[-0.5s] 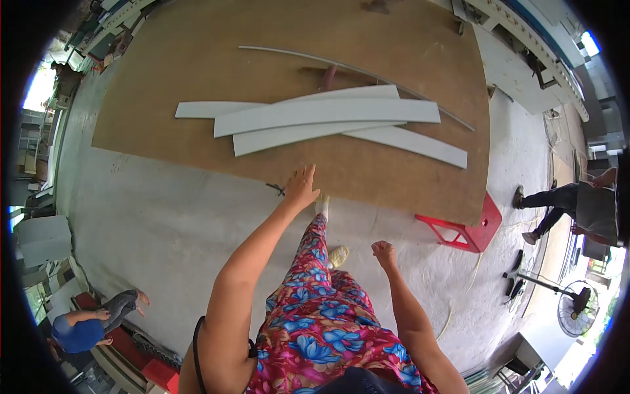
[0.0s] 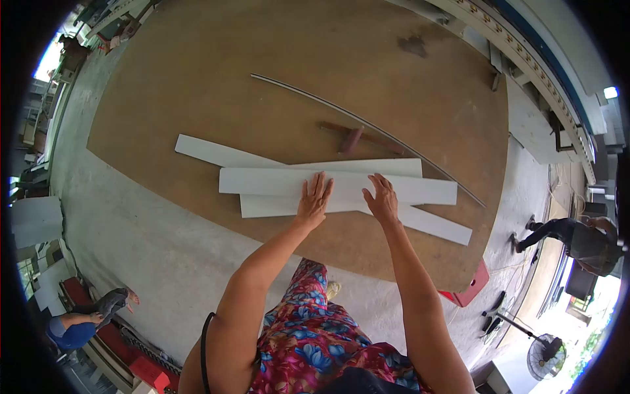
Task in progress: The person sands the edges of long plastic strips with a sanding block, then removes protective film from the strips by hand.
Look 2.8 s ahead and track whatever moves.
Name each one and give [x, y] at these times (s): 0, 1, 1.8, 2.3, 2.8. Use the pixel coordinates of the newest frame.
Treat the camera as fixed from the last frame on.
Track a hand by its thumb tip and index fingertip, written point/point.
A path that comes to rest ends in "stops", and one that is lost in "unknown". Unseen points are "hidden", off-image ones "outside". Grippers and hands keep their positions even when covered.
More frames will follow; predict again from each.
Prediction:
white plastic strip: [340, 185] [305, 198] [317, 199] [323, 202] [324, 202]
wide white plastic strip: [335, 169] [320, 178] [313, 183] [319, 186] [319, 186]
left hand: [322, 211]/[332, 180] [315, 193]/[322, 179] [313, 195]/[321, 178] [318, 227]/[325, 209] [318, 275]/[325, 256]
right hand: [366, 192]/[371, 178] [328, 225]/[347, 184] [344, 222]/[346, 182] [352, 267]/[363, 239] [374, 301]/[384, 284]

